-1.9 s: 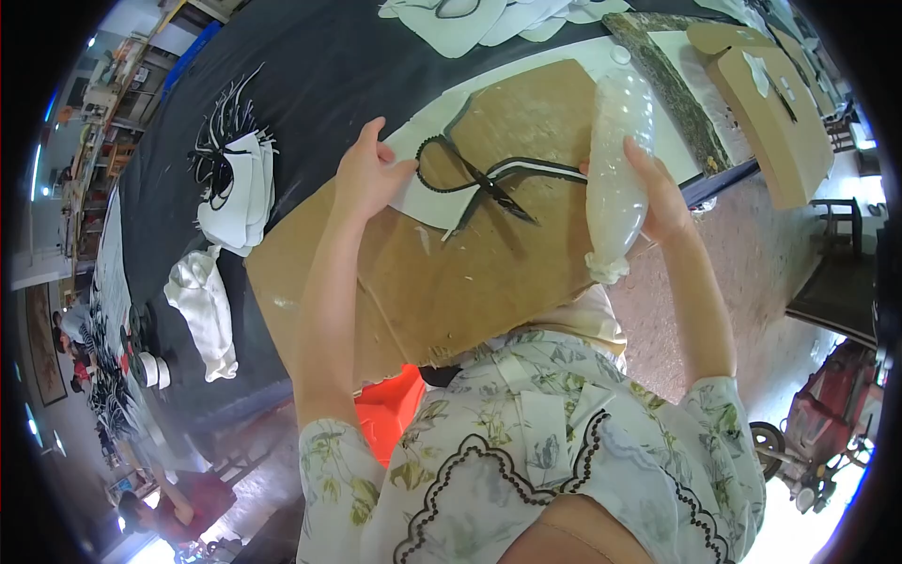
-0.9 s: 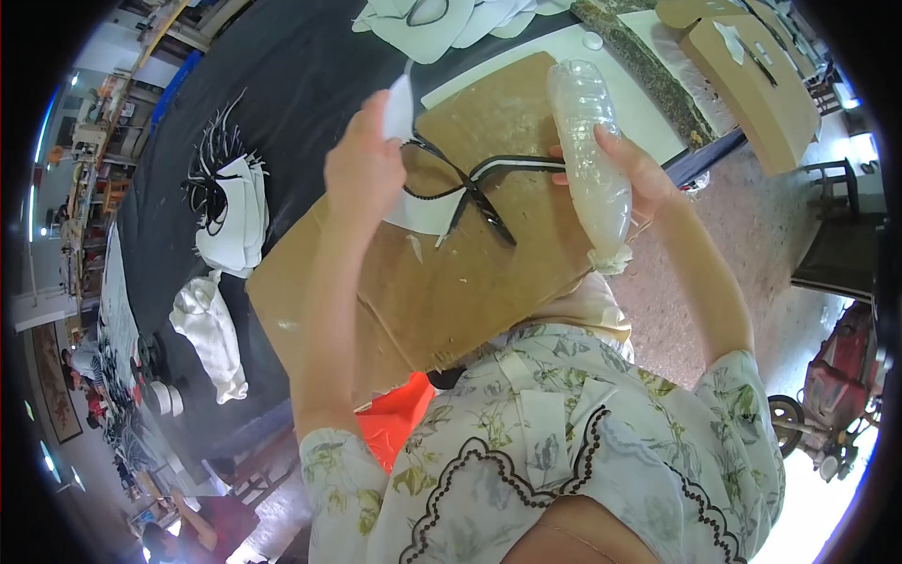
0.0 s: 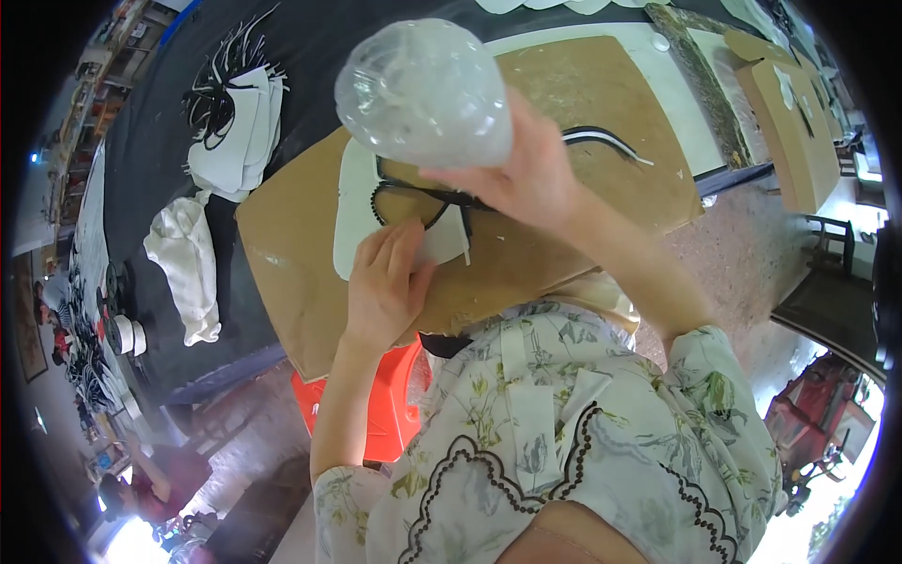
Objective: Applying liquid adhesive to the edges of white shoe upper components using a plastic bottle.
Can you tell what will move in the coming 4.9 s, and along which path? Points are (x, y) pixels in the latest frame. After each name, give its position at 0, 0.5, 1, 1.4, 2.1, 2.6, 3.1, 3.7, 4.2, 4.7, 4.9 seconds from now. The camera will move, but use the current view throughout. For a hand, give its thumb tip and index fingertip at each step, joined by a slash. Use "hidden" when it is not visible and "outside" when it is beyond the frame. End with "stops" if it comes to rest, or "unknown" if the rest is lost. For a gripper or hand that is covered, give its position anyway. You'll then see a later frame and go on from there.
clear plastic glue bottle: (427, 102) (521, 79) (463, 108) (517, 78) (636, 75) (703, 101) (597, 102) (531, 98) (532, 152) (658, 88) (644, 61)
white shoe upper with black trim: (358, 226) (356, 237) (357, 230) (357, 217) (361, 216) (359, 219) (356, 226) (390, 252) (392, 250) (376, 247) (366, 236)
left hand: (438, 269)/(421, 222) (469, 243)/(443, 188) (445, 233)/(441, 200) (444, 238)/(439, 209) (441, 240)/(439, 220) (443, 248)/(441, 222) (437, 236)/(436, 222) (359, 183)/(348, 173) (363, 181)/(349, 165) (358, 195)/(333, 177) (358, 186)/(336, 173)
right hand: (448, 148)/(475, 89) (466, 132)/(499, 78) (455, 166)/(480, 116) (505, 138)/(547, 80) (596, 96)/(640, 74) (656, 101)/(699, 89) (525, 141)/(568, 99) (459, 158)/(496, 103) (476, 228)/(478, 172) (656, 77)/(659, 60) (626, 68)/(637, 49)

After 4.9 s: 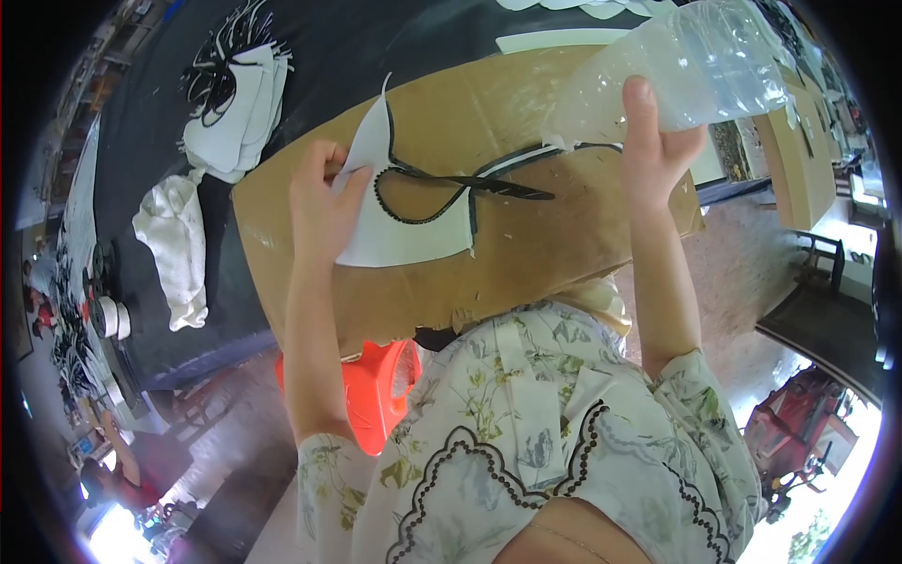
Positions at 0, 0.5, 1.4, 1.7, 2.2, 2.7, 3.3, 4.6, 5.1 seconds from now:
clear plastic glue bottle: (669, 78) (724, 190) (703, 166) (699, 166) (704, 174) (693, 179) (705, 181) (703, 155) (733, 162)
white shoe upper with black trim: (369, 226) hidden outside stops
white wiping cloth: (173, 247) (173, 247) (167, 231) (507, 187) (562, 62) (162, 210) (647, 15) (181, 274) (181, 274)
white shoe upper with black trim: (223, 130) (223, 130) (223, 130) (223, 130) (223, 130) (223, 130) (223, 130) (223, 130) (250, 110)
right hand: (652, 82)/(663, 65) (763, 194)/(729, 162) (738, 177)/(700, 144) (735, 172)/(700, 139) (733, 173)/(705, 142) (737, 175)/(697, 146) (742, 189)/(706, 157) (732, 154)/(700, 127) (770, 168)/(738, 130)

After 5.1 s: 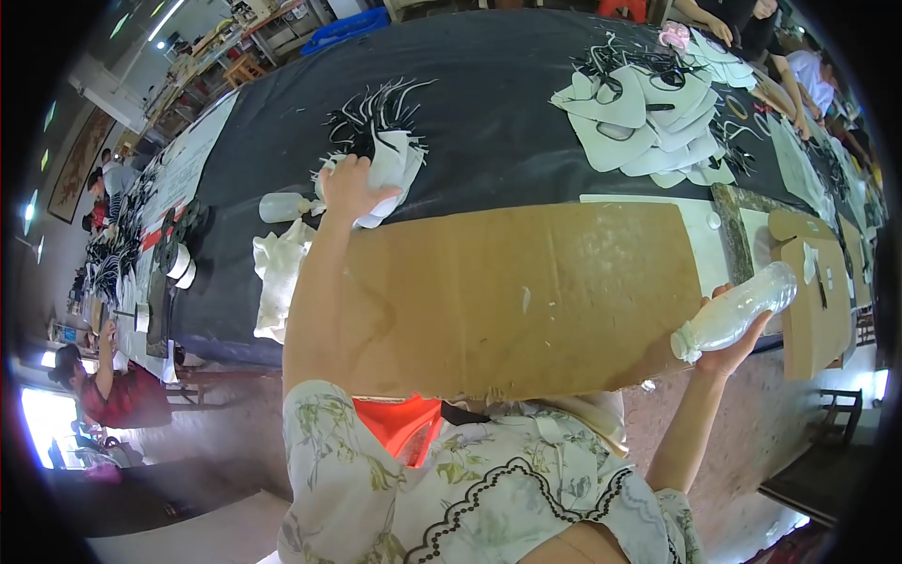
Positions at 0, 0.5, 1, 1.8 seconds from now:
clear plastic glue bottle: (736, 312) (720, 315) (745, 331) (687, 223)
white shoe upper with black trim: (375, 180) (337, 177) (525, 354) (546, 350)
left hand: (383, 181)/(363, 166) (362, 125)/(362, 124) (517, 290)/(515, 270) (527, 273)/(529, 259)
right hand: (766, 315)/(746, 283) (755, 315)/(731, 289) (776, 332)/(754, 300) (715, 225)/(701, 200)

